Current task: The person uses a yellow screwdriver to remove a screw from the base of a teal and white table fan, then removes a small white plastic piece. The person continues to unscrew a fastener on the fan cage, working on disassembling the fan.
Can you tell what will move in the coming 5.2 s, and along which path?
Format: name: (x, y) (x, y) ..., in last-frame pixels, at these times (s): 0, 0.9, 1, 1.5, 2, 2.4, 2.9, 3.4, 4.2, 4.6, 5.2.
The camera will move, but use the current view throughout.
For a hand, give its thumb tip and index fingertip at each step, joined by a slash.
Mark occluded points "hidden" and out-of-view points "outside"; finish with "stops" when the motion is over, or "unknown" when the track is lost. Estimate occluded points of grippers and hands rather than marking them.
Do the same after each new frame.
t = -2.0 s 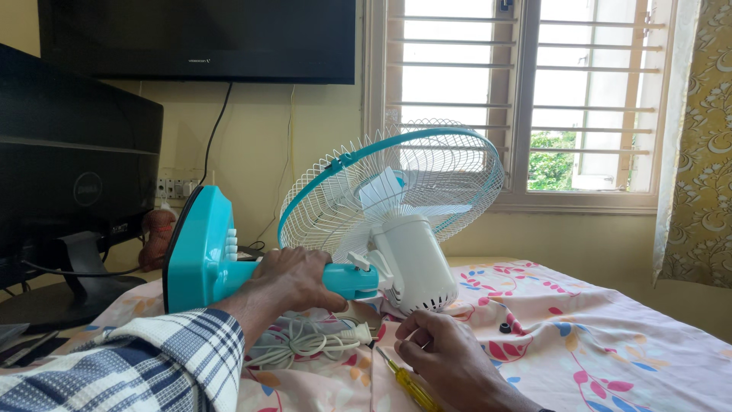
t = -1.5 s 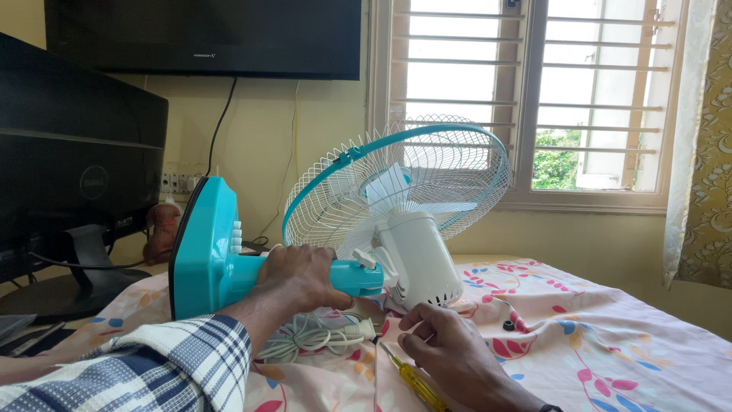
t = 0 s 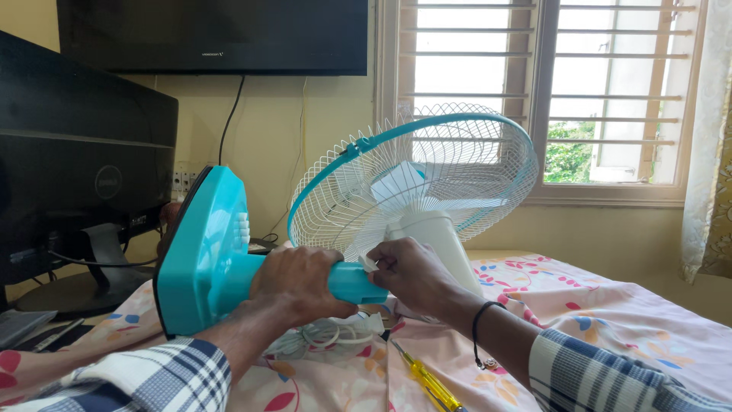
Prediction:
right hand: (372, 278)/(372, 258) (361, 278)/(370, 262) (362, 278)/(369, 258) (370, 278)/(358, 263) (378, 279)/(353, 264) (371, 278)/(350, 267) (378, 278)/(353, 267) (382, 272)/(357, 272) (351, 273)/(387, 258) (365, 278)/(380, 266) (392, 238)/(399, 251)

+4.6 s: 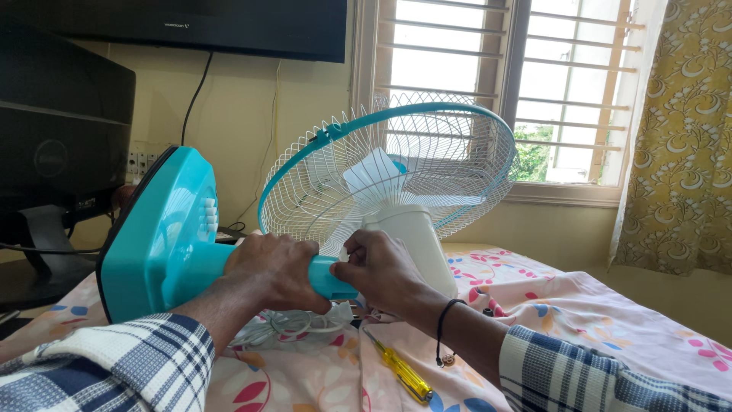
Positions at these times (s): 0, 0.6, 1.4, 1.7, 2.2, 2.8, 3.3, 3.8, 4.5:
right hand: (336, 272)/(352, 259) (366, 230)/(372, 244) (355, 268)/(335, 265) (361, 240)/(349, 224) (341, 258)/(348, 254) (353, 263)/(338, 246) (356, 262)/(338, 241) (336, 238)/(363, 260) (360, 263)/(335, 251)

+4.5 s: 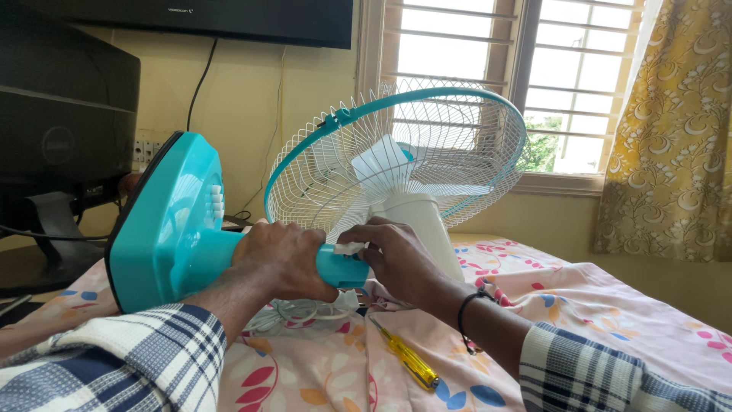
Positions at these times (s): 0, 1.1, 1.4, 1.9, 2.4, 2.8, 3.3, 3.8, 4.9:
right hand: (366, 253)/(340, 241) (363, 237)/(348, 219) (352, 215)/(368, 234) (355, 251)/(342, 240) (362, 222)/(375, 231) (345, 250)/(345, 234) (361, 253)/(339, 247) (346, 258)/(339, 243) (353, 254)/(353, 241)

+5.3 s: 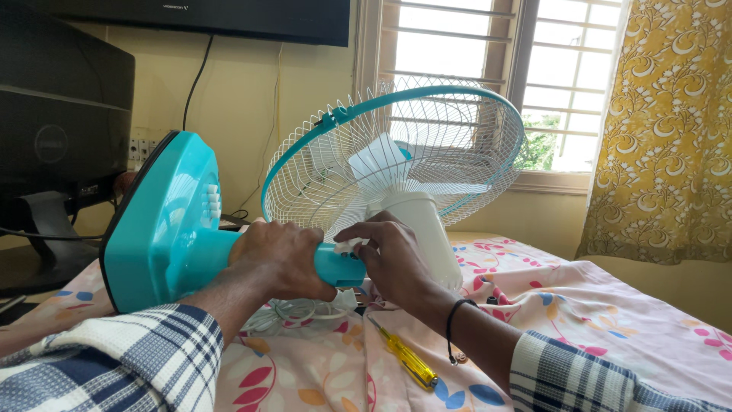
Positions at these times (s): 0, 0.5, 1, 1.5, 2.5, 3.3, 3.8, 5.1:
right hand: (359, 246)/(340, 235) (348, 220)/(371, 249) (351, 248)/(353, 237) (364, 240)/(340, 240) (352, 253)/(346, 234) (349, 230)/(361, 231) (361, 251)/(344, 246) (375, 255)/(347, 225)

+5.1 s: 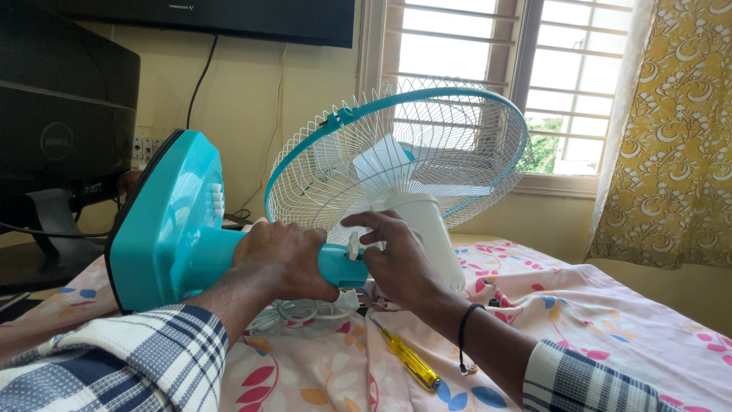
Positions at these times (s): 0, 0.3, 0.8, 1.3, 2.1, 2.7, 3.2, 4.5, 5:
white plastic wing bolt: (353, 245) (351, 247) (354, 242) (371, 249) (396, 251) (387, 292) (419, 301) hidden (421, 336)
yellow screwdriver: (408, 356) (408, 356) (408, 356) (408, 356) (408, 356) (408, 356) (408, 356) (400, 342) (412, 302)
right hand: (374, 257)/(346, 226) (348, 239)/(365, 229) (362, 248)/(348, 239) (374, 250)/(372, 247) (397, 251)/(403, 249) (396, 288)/(403, 294) (434, 296)/(431, 303) (403, 350)/(394, 329) (417, 303)/(411, 291)

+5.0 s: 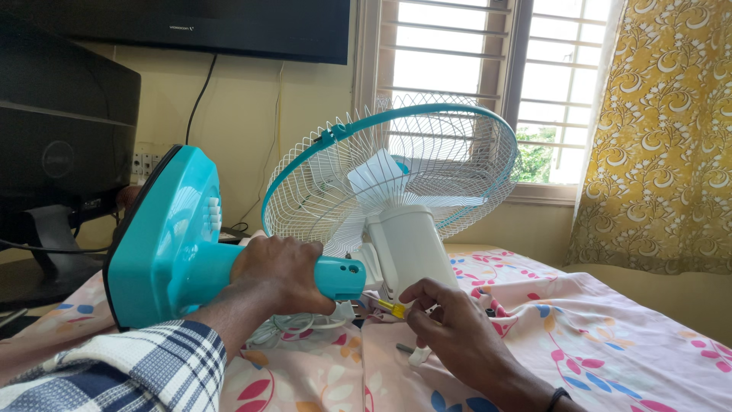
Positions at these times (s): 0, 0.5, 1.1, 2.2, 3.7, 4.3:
yellow screwdriver: (406, 314) (387, 329) (378, 358) stops
left hand: (320, 311)/(305, 273) (322, 309)/(308, 268) (325, 309)/(309, 266) (337, 265)/(323, 254) (341, 305)/(319, 263) (344, 309)/(320, 270)
right hand: (411, 314)/(405, 303) (393, 326)/(393, 317) (397, 322)/(394, 320) (384, 378)/(387, 354) (409, 212)/(411, 202) (392, 207)/(375, 202)

